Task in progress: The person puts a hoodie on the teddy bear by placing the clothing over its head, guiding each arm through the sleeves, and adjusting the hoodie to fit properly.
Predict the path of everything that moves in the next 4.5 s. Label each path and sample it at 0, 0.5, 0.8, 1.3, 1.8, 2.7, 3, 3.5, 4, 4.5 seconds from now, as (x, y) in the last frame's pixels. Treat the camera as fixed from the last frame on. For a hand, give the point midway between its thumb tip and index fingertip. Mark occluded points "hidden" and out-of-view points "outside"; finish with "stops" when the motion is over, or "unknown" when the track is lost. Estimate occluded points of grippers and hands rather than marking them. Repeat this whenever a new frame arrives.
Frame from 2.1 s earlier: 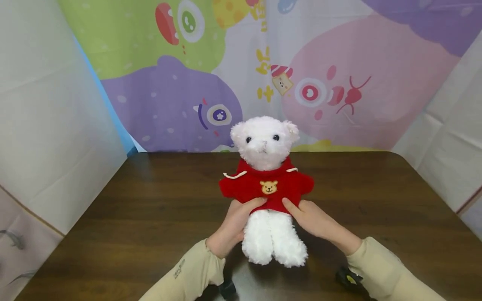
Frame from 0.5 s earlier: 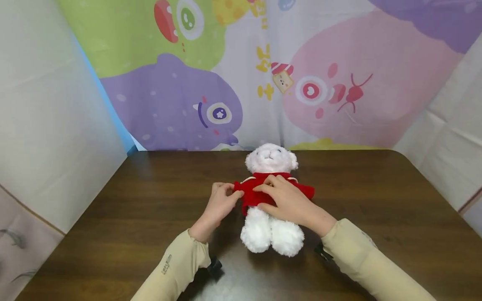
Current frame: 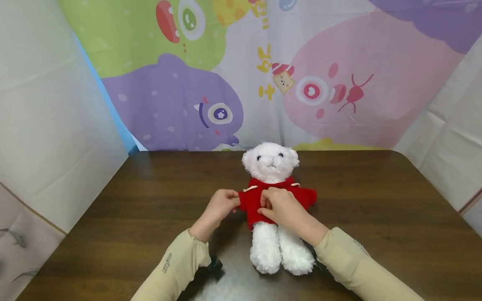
white teddy bear: (276, 207) (277, 207) (276, 206) (278, 207) (276, 208) (280, 210) (278, 213) (277, 215) stops
left hand: (239, 200) (247, 206) (245, 204) (243, 196) stops
right hand: (258, 207) (258, 205) (256, 204) (257, 195) (263, 194) (249, 197) (250, 192) (242, 193) (246, 197) (247, 196)

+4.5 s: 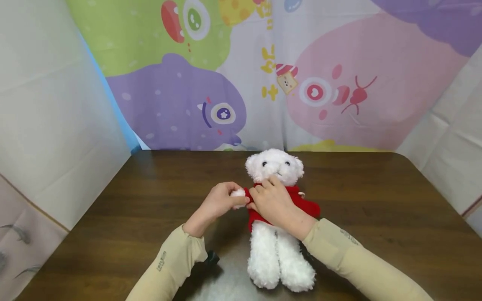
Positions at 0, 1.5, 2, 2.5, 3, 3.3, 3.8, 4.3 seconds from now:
white teddy bear: (277, 217) (258, 212) stops
red toy hoodie: (279, 207) (258, 200) (262, 203) (262, 200) stops
left hand: (244, 195) (237, 187) (243, 190) (260, 195) (262, 200) (262, 201) (277, 198) (274, 197)
right hand: (249, 196) (269, 216) (266, 221) (268, 212) (282, 200) (282, 199) (283, 198) (287, 197)

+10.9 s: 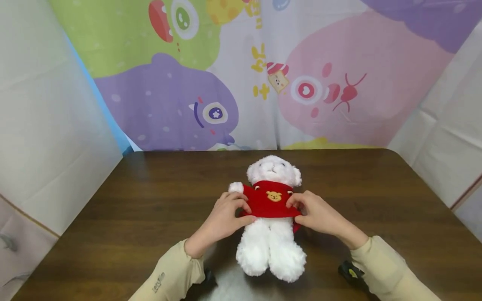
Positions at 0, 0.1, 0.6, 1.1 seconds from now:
white teddy bear: (272, 217) (272, 218) (275, 214) (270, 199)
red toy hoodie: (271, 201) (271, 202) (272, 199) (268, 182)
left hand: (249, 213) (249, 215) (252, 208) (252, 193)
right hand: (288, 212) (290, 215) (281, 211) (276, 192)

